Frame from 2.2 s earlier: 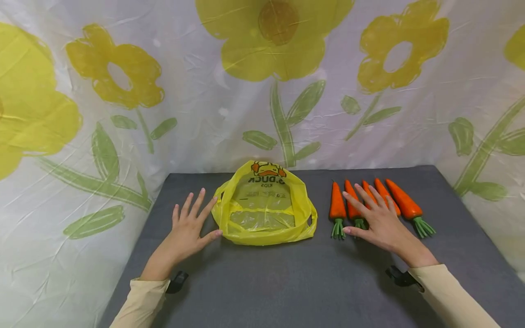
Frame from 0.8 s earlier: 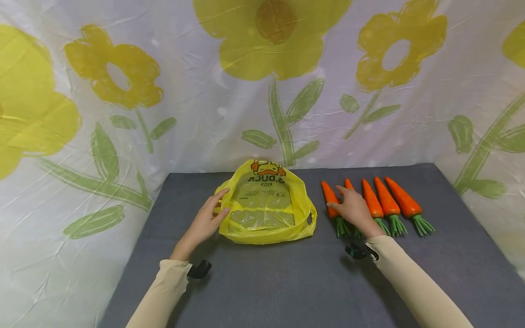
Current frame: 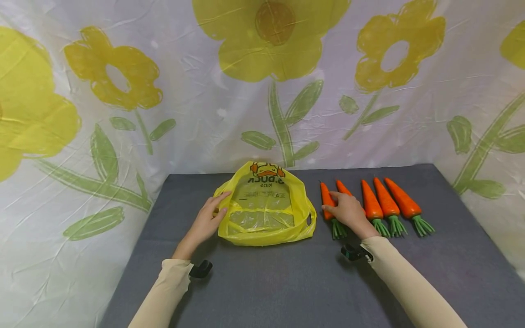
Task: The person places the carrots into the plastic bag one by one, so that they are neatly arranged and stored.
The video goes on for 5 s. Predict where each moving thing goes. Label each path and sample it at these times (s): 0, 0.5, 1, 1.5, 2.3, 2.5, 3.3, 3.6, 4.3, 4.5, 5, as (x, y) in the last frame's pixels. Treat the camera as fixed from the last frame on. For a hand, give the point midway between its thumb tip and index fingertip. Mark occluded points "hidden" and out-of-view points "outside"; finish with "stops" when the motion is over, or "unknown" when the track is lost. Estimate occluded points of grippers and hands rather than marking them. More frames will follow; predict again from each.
orange toy carrot: (329, 207) (329, 207) (329, 204) (319, 197) (285, 206) (281, 207) (273, 206) (269, 206) (256, 209) (252, 210) (250, 213)
left hand: (225, 200) (225, 201) (225, 202) (227, 203) (230, 204) (230, 204) (232, 206) (232, 206) stops
right hand: (321, 198) (322, 198) (322, 194) (311, 186) (275, 196) (271, 196) (266, 194) (263, 196) (250, 203) (247, 206) (245, 208)

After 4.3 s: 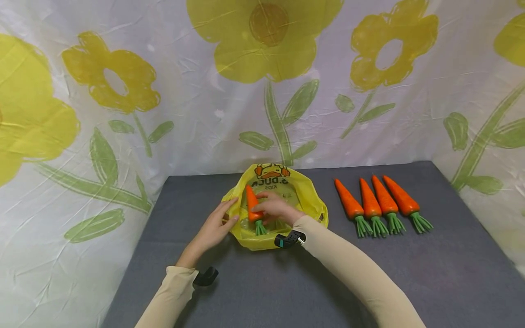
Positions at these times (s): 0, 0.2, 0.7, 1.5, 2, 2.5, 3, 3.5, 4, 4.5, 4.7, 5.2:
orange toy carrot: (254, 209) (251, 210) (249, 212) (246, 213) (247, 212) (245, 213) stops
right hand: (249, 203) (246, 206) (244, 208) (241, 209) (242, 209) (244, 208) (241, 209) stops

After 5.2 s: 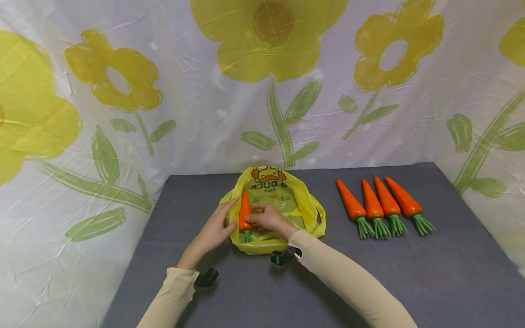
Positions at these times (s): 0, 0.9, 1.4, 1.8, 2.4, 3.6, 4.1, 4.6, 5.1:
orange toy carrot: (354, 208) (354, 208) (354, 208) (354, 208) (354, 208) (345, 208) stops
right hand: (244, 213) (261, 197) (295, 179) (327, 171) (341, 182) (337, 197) (335, 202) stops

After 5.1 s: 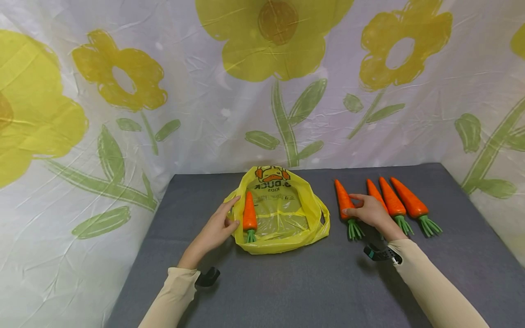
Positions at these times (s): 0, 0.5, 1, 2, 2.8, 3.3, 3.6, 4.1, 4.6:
orange toy carrot: (346, 207) (345, 203) (334, 193) (291, 194) (280, 200) (274, 202) (272, 203) (269, 207) (267, 207)
right hand: (341, 203) (339, 198) (329, 188) (287, 189) (275, 195) (270, 198) (267, 199) (264, 203) (263, 203)

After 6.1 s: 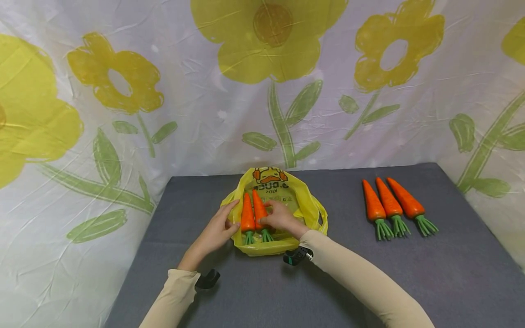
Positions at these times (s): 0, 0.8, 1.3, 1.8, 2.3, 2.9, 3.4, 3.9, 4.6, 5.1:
right hand: (256, 212) (256, 213) (257, 211) (258, 201) (272, 191) (322, 185) (359, 184) (372, 188) (368, 194) (365, 197)

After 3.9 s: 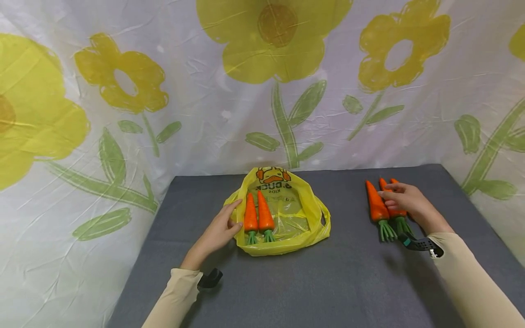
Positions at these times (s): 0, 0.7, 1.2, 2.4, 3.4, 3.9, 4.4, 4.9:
orange toy carrot: (378, 210) (376, 209) (374, 208) (368, 208) (358, 200) (339, 196) (318, 194) (298, 200)
right hand: (376, 189) (371, 195) (369, 198) (362, 203) (351, 195) (333, 191) (312, 189) (291, 195)

